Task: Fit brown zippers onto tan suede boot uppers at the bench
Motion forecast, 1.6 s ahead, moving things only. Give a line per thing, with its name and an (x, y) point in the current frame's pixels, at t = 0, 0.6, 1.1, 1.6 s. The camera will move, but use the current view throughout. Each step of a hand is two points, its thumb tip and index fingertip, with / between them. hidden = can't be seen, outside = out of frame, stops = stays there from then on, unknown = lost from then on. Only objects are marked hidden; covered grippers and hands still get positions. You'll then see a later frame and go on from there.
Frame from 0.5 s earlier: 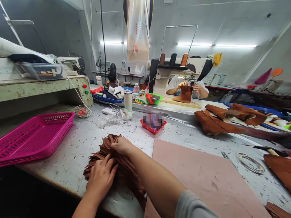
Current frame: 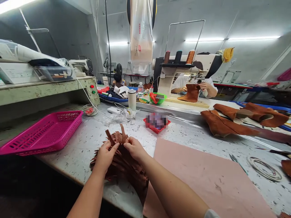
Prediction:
brown zipper: (126, 147) (206, 196) outside outside
left hand: (117, 142)/(116, 142) (107, 142)/(104, 141) (208, 199)/(210, 200) outside
right hand: (125, 145)/(127, 145) (201, 183)/(197, 188) outside outside

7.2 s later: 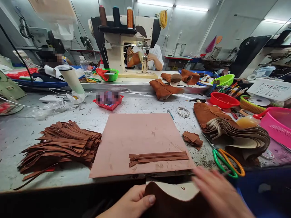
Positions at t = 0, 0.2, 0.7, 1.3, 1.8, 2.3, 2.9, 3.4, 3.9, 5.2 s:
tan suede boot upper: (175, 200) (157, 200) (153, 174) (148, 170) (148, 171) (147, 169) (153, 171) (162, 170) (164, 172) (173, 170)
left hand: (159, 197)/(166, 208) (144, 191)/(154, 191) (134, 175)/(139, 173) (130, 171)/(136, 170) (130, 170)/(135, 169) (133, 166)/(136, 168) (146, 174)/(145, 160) (152, 180)/(151, 159) (166, 181)/(161, 163) (171, 187)/(165, 165)
right hand: (201, 212)/(194, 181) (160, 195)/(163, 199) (148, 161)/(152, 165) (148, 162)/(151, 167) (148, 161)/(151, 166) (149, 158)/(152, 164) (150, 156)/(155, 159) (158, 152)/(163, 157) (161, 153)/(166, 155) (176, 154)/(180, 153)

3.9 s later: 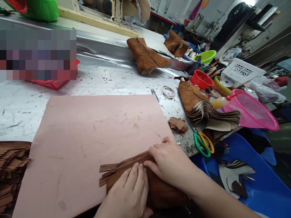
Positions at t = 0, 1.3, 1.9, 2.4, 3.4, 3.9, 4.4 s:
brown zipper: (136, 160) (136, 156) (135, 155) (128, 159) (128, 158) (129, 157) (129, 159)
tan suede boot upper: (155, 189) (164, 178) (167, 177) (174, 185) (169, 182) stops
scissors with green and orange handles: (200, 138) (200, 138) (200, 138) (200, 138) (202, 187) (198, 181) hidden
left hand: (158, 202)/(148, 172) (161, 201)/(153, 170) (178, 201)/(163, 161) (172, 165)/(166, 156) (166, 162)/(168, 154) (163, 161)/(166, 157) (165, 163)/(166, 158)
right hand: (147, 159)/(154, 159) (165, 153)/(170, 152) (166, 148)/(170, 148) (171, 149)/(169, 147) (199, 191)/(186, 171) (198, 165)/(174, 170) unknown

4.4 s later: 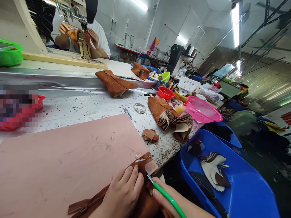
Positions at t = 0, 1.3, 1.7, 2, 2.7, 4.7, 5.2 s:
brown zipper: (105, 191) (102, 195) (98, 206) (100, 207) (101, 208) hidden hidden
tan suede boot upper: (142, 201) (142, 191) (143, 198) (143, 201) (144, 200) outside (98, 130)
left hand: (138, 181)/(141, 176) (134, 170)/(132, 159) (137, 167)/(139, 169) (139, 164)/(142, 169) (142, 164)/(143, 171) outside unknown

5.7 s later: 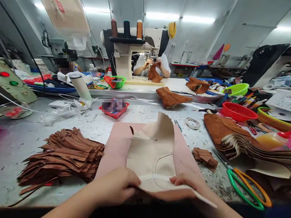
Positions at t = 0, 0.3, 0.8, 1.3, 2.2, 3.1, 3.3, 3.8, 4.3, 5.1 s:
brown zipper: (166, 190) (161, 163) (160, 164) (159, 165) (163, 163) (148, 166) (147, 174) (142, 175) (141, 174) (149, 174)
tan suede boot upper: (154, 160) (160, 155) (160, 157) (159, 158) (161, 154) (161, 155) (156, 156) (152, 157) (151, 157) (152, 160)
small brown scrap: (156, 140) (156, 140) (162, 142) hidden hidden hidden hidden hidden hidden hidden
left hand: (137, 193)/(134, 198) (149, 170)/(144, 171) (146, 171)/(143, 173) (146, 171)/(142, 173) (148, 170)/(144, 172) (148, 153)/(155, 152) (136, 181)/(142, 175) (136, 198)/(138, 190) (135, 200)/(136, 191) outside/(139, 189)
right hand: (174, 183)/(169, 186) (189, 166)/(192, 164) (165, 143)/(165, 145) (163, 145)/(160, 148) outside (156, 152)/(150, 160) (143, 164)/(147, 166) (139, 167)/(139, 164) (139, 169)/(138, 165) (150, 165)/(156, 172)

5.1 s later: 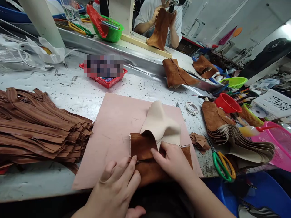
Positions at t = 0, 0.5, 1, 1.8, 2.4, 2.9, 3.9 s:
brown zipper: (150, 159) (151, 156) (154, 160) (154, 160) (149, 159) (151, 153) (153, 152)
tan suede boot upper: (155, 144) (159, 142) (157, 146) (156, 148) (157, 150) (157, 149) (156, 147)
left hand: (148, 209)/(138, 175) (156, 195)/(147, 159) (139, 176)/(147, 162) (154, 187)/(155, 167) (164, 178)/(166, 163) (166, 190)/(167, 167) (174, 190)/(176, 167)
right hand: (152, 150)/(159, 157) (151, 152)/(158, 156) (162, 145)/(157, 141) (166, 152)/(167, 141) (168, 155)/(166, 148) (180, 152)/(177, 141) (186, 153)/(181, 142)

